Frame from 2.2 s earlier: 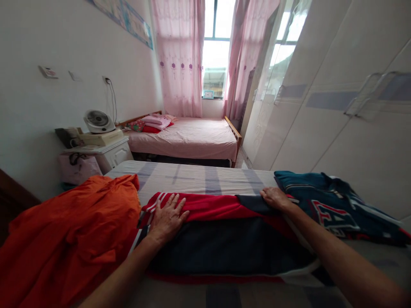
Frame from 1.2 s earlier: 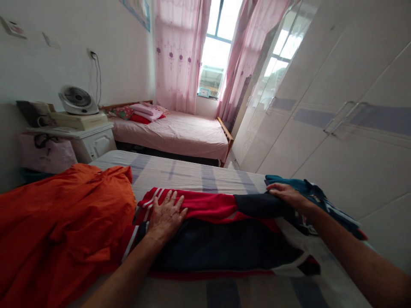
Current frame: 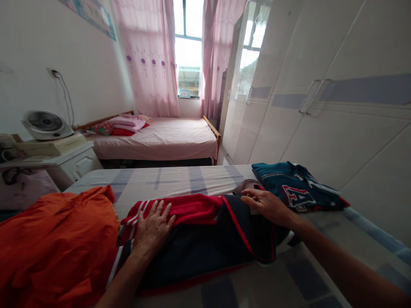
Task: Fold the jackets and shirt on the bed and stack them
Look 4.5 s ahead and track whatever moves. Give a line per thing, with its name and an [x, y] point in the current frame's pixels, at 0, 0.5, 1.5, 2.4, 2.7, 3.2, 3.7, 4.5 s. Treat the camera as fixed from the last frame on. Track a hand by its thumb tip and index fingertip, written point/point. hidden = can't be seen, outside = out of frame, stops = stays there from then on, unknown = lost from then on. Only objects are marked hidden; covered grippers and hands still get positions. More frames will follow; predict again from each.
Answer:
left hand: [171, 217]/[171, 205] [171, 217]/[172, 206] [172, 216]/[168, 203] [166, 203]/[164, 201] [149, 197]/[148, 196] [143, 203]/[136, 208] [141, 207]/[140, 199] [167, 206]/[167, 203]
right hand: [243, 199]/[241, 194] [250, 185]/[245, 182] [255, 183]/[253, 185] [229, 214]/[227, 214] [226, 211]/[226, 216] [227, 212]/[224, 213] [220, 222]/[216, 221] [210, 213]/[211, 216]

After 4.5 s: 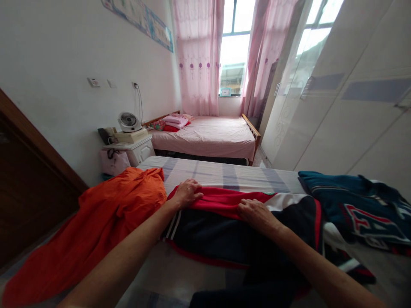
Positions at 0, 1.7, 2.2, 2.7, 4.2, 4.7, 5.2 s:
red, navy and white zip jacket: [234, 227] [248, 235] [243, 227] [240, 226] [240, 228] [241, 225] [246, 224]
left hand: [201, 194]/[201, 191] [189, 243]/[191, 241] [192, 217]/[195, 199] [182, 183]/[184, 185] [205, 229]/[212, 215] [228, 237]/[229, 220] [261, 241]/[256, 220]
right hand: [240, 211]/[241, 214] [318, 222]/[309, 221] [295, 198]/[291, 196] [298, 195]/[297, 200] [344, 251]/[352, 243] [335, 241]/[327, 239] unknown

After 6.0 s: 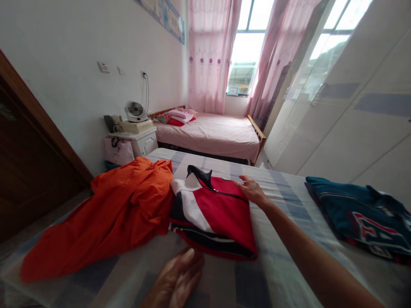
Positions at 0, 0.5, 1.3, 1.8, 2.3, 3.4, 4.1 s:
red, navy and white zip jacket: [213, 212] [218, 217] [245, 221] [240, 219] [240, 218] [237, 217] [244, 216]
left hand: [190, 255]/[192, 248] [201, 218]/[202, 219] [218, 183]/[212, 178] [215, 182]/[214, 174] [221, 191]/[220, 185] [229, 176]/[226, 175] unknown
right hand: [234, 182]/[235, 178] [240, 187]/[235, 190] [285, 229]/[280, 216] [250, 243]/[243, 220] [228, 246]/[223, 219] unknown

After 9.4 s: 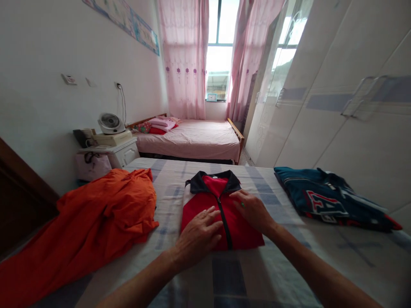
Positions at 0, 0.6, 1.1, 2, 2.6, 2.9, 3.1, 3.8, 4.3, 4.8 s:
left hand: [218, 235]/[225, 223] [225, 247]/[231, 226] [226, 247]/[232, 225] [225, 247]/[227, 222] [225, 247]/[226, 222] [225, 247]/[226, 222] [224, 247]/[226, 223] [223, 248]/[227, 222] [224, 246]/[226, 222] [224, 244]/[227, 223]
right hand: [235, 201]/[229, 199] [222, 203]/[219, 202] [221, 201]/[218, 201] [221, 203]/[218, 201] [222, 201]/[218, 201] [221, 204]/[220, 203] [221, 203]/[219, 203] [222, 202]/[218, 203] [223, 200]/[219, 202] [222, 193]/[217, 194]

